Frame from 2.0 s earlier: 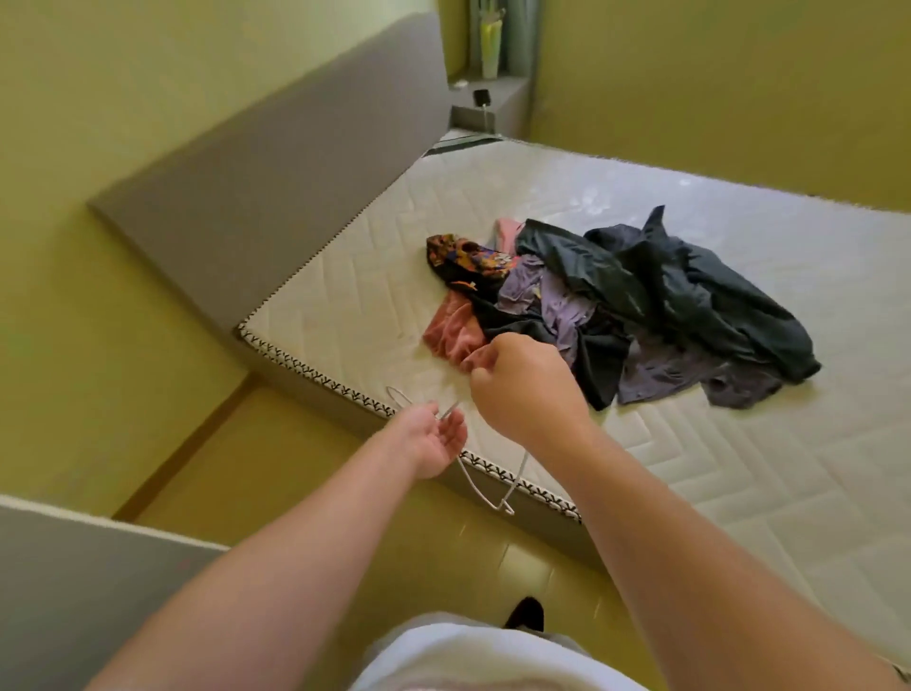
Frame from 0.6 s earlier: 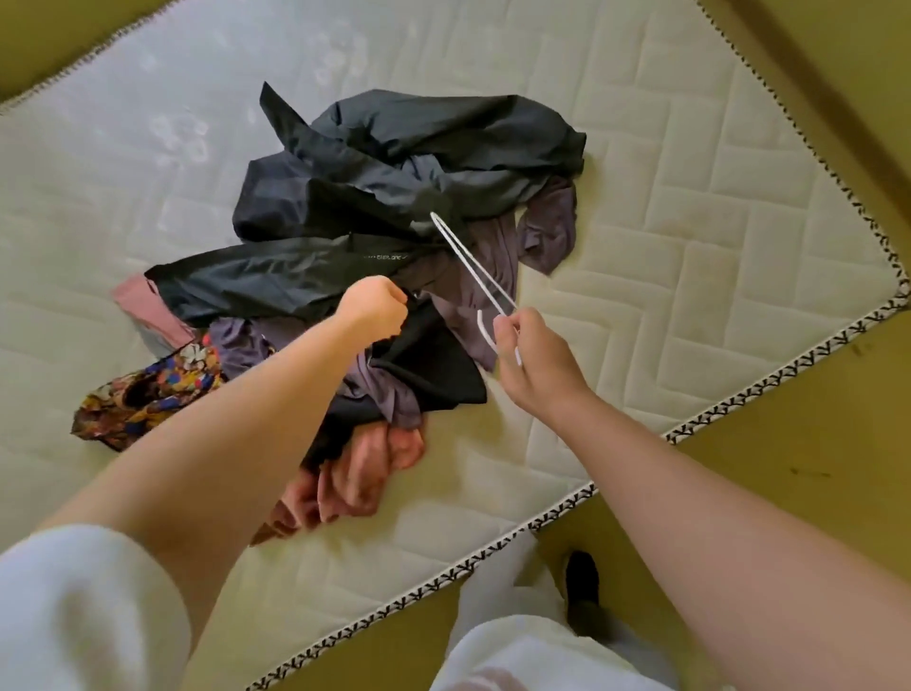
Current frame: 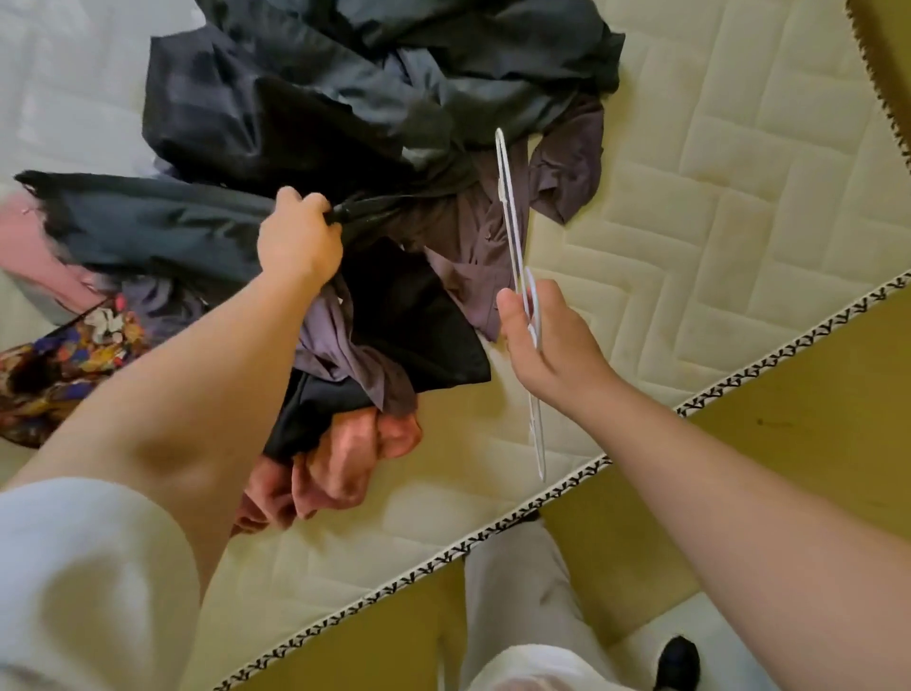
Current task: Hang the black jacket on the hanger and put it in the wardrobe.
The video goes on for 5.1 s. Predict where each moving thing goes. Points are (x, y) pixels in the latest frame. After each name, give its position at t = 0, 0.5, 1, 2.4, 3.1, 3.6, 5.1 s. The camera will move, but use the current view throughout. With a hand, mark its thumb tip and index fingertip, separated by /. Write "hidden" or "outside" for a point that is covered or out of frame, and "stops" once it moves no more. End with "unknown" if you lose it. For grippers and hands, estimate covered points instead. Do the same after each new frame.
white wire hanger: (522, 299) (488, 332) (447, 429) hidden hidden hidden hidden
black jacket: (356, 114) (341, 188) (309, 226) (788, 426) outside outside outside
left hand: (333, 222)/(318, 213) (374, 351)/(374, 335) (402, 447)/(379, 464) (887, 405)/outside unknown
right hand: (503, 291)/(518, 313) (461, 321)/(481, 332) (395, 386)/(421, 387) unknown

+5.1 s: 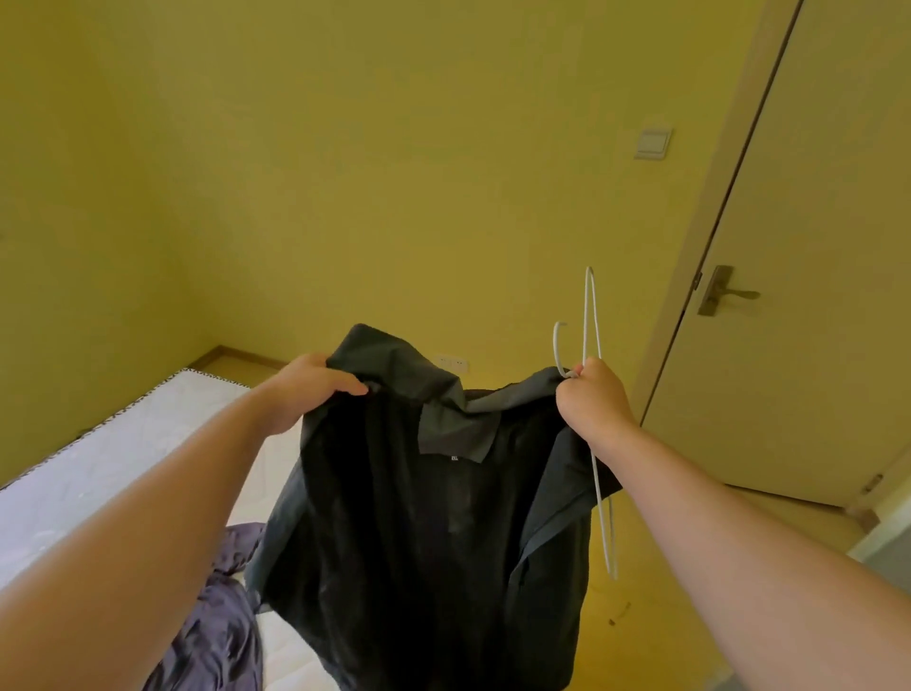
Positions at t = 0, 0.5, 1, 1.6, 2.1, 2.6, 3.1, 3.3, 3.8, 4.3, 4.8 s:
white wire hanger: (598, 416) (530, 470) (458, 494) (442, 536) (462, 523) (495, 520) (504, 525) (487, 500) (423, 502) (440, 494) (411, 470)
black jacket: (434, 527) (404, 555) (371, 563) (398, 568) (417, 563) (453, 550) (454, 559) (442, 549) (429, 550) (454, 556) (390, 544)
left hand: (364, 396)/(363, 388) (349, 380)/(338, 409) (310, 425)/(296, 420) (409, 402)/(392, 417) (444, 465)/(424, 444) (519, 456)/(451, 452) (526, 462)/(460, 464) (508, 445)/(435, 440) (443, 447)/(384, 422) (449, 449)/(397, 433) (420, 422)/(359, 416)
right hand: (572, 386)/(566, 376) (507, 434)/(496, 429) (439, 443)/(440, 478) (424, 457)/(435, 434) (458, 452)/(474, 456) (531, 434)/(526, 444) (511, 443)/(498, 435) (486, 514)/(478, 494) (488, 389)/(483, 407) (458, 422)/(436, 411) (467, 468)/(472, 471)

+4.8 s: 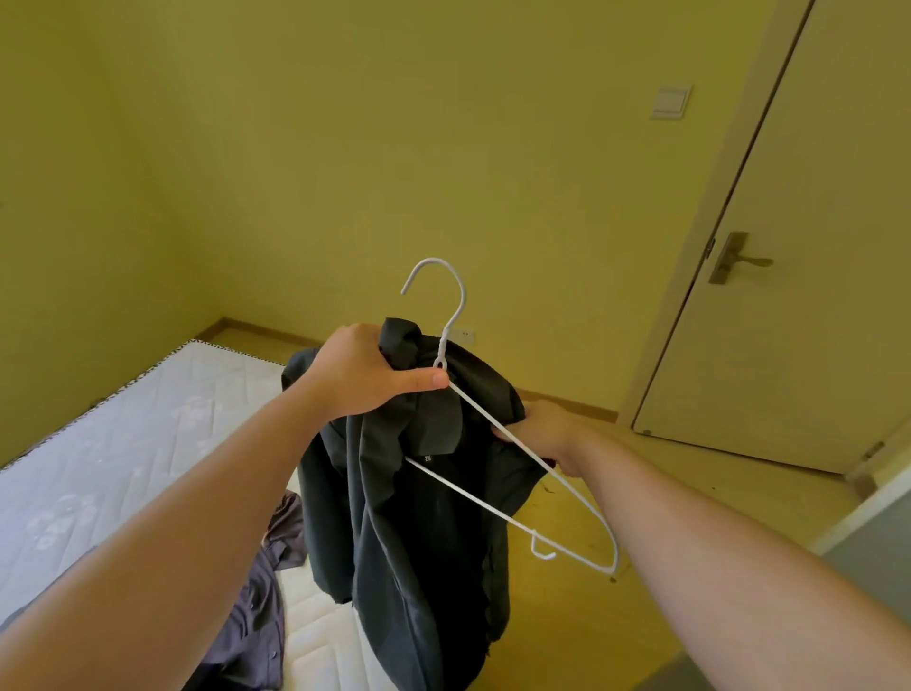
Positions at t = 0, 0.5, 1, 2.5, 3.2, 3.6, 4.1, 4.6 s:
white wire hanger: (434, 427) (396, 413) (455, 366) outside hidden hidden hidden hidden
black jacket: (413, 499) (408, 491) (470, 458) outside hidden hidden hidden hidden
left hand: (443, 379)/(381, 376) (414, 361)/(344, 382) (470, 323)/(397, 339) outside unknown
right hand: (485, 429)/(490, 432) (508, 377)/(535, 366) (513, 361)/(498, 343) outside unknown

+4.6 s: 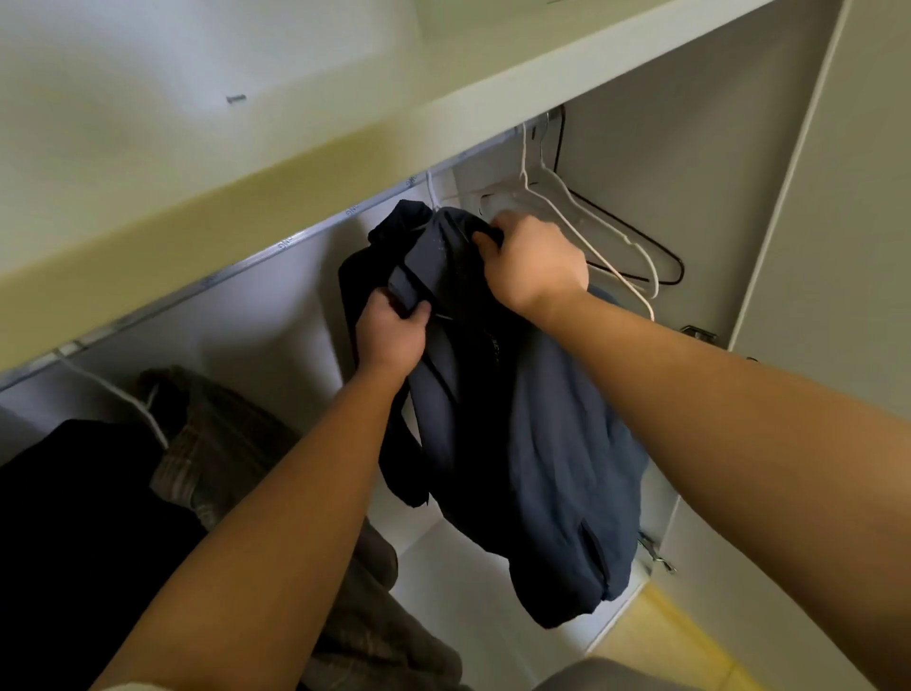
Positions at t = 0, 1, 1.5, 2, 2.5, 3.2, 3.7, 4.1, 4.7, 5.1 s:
white wire hanger: (444, 256) (440, 308) stops
black jacket: (498, 406) (447, 387) (450, 391) (461, 407) (456, 398) (469, 397) (458, 394) (462, 415) (490, 478) (511, 511)
left hand: (424, 305)/(406, 297) (423, 376)/(399, 363) (415, 418)/(399, 402) (409, 438)/(419, 364) (445, 482)/(445, 462) (486, 532)/(505, 504) (503, 597)/(517, 573) (522, 685)/(539, 652) outside outside
right hand: (482, 232)/(492, 245) (503, 382)/(515, 368) (505, 451)/(493, 428) (511, 429)/(496, 400) (578, 449)/(568, 435) (568, 499)/(607, 483) (627, 600)/(642, 584) outside outside outside

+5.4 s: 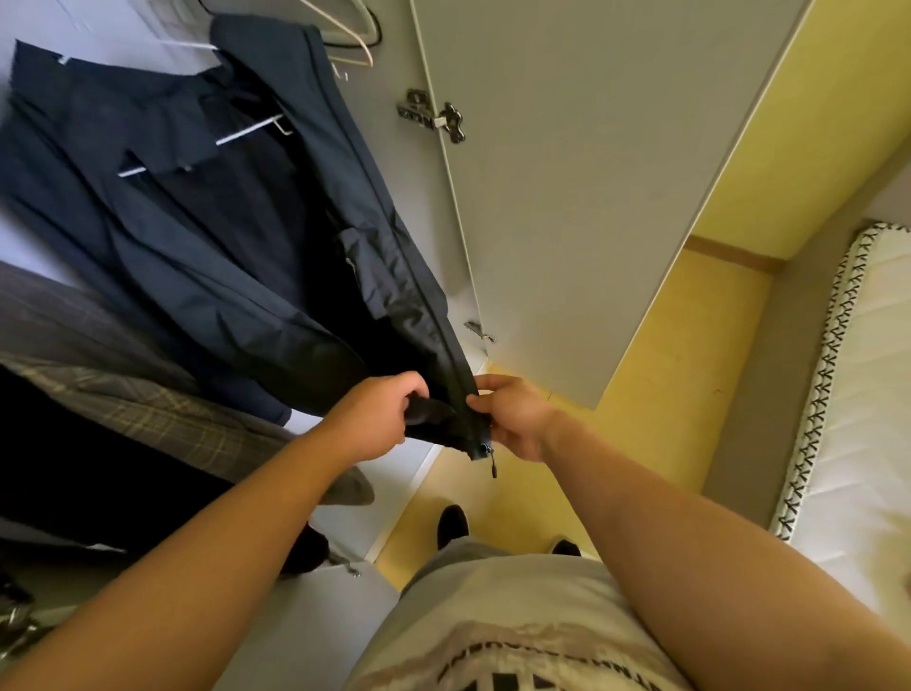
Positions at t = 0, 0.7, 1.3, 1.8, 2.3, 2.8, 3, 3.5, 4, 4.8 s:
black jacket: (242, 235) (213, 218) (234, 206) (245, 197) (242, 203) (248, 197) (250, 197) (242, 198) (240, 201) (237, 207)
left hand: (404, 410)/(423, 402) (415, 309)/(410, 342) (420, 308)/(417, 333) (434, 285)/(421, 309) (418, 309)/(416, 318) (424, 325)/(424, 331) (425, 326)/(427, 332) (421, 325)/(422, 329) (423, 340)/(423, 345) (426, 352)/(420, 353)
right hand: (468, 401)/(456, 393) (414, 353)/(407, 321) (417, 324)/(428, 372) (427, 328)/(431, 342) (447, 328)/(440, 340) (443, 329)/(436, 336) (441, 328)/(434, 334) (442, 328)/(433, 334) (437, 330)/(431, 345) (438, 344)/(434, 353)

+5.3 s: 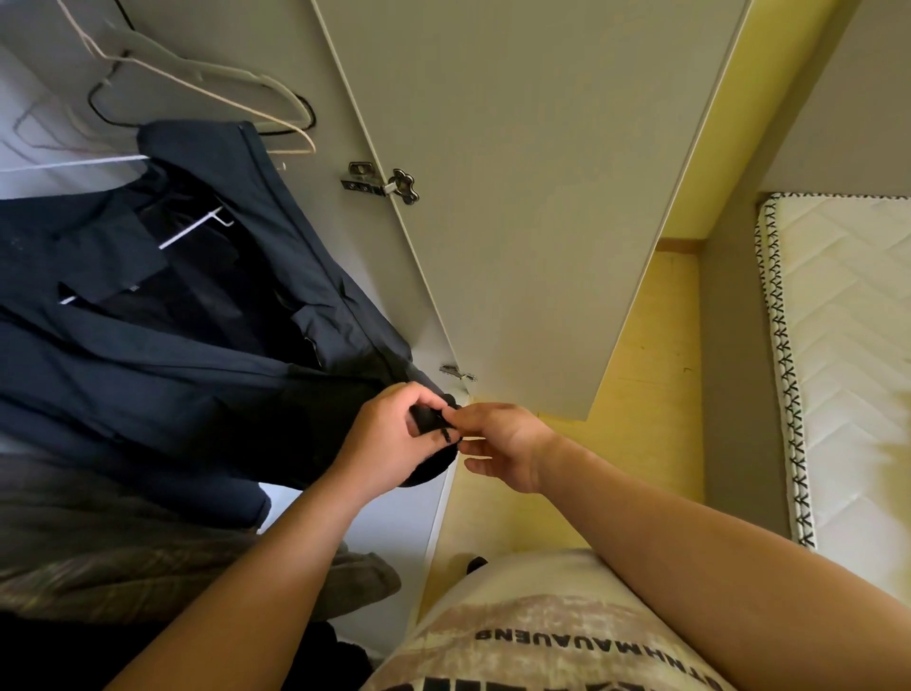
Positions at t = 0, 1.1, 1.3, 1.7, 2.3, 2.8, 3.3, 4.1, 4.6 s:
left hand: (451, 431)/(446, 410) (412, 398)/(405, 411) (413, 394)/(404, 406) (419, 409)/(411, 423) (440, 420)/(422, 432) (422, 435)/(416, 418) (433, 435)/(411, 440) (435, 431)/(437, 436) (437, 436)/(437, 443)
right hand: (438, 415)/(442, 422) (443, 429)/(437, 439) (440, 433)/(442, 436) (435, 432)/(437, 447) (440, 440)/(430, 449) (432, 383)/(436, 439) (446, 428)/(453, 439) (450, 430)/(459, 434) (449, 440)/(460, 434)

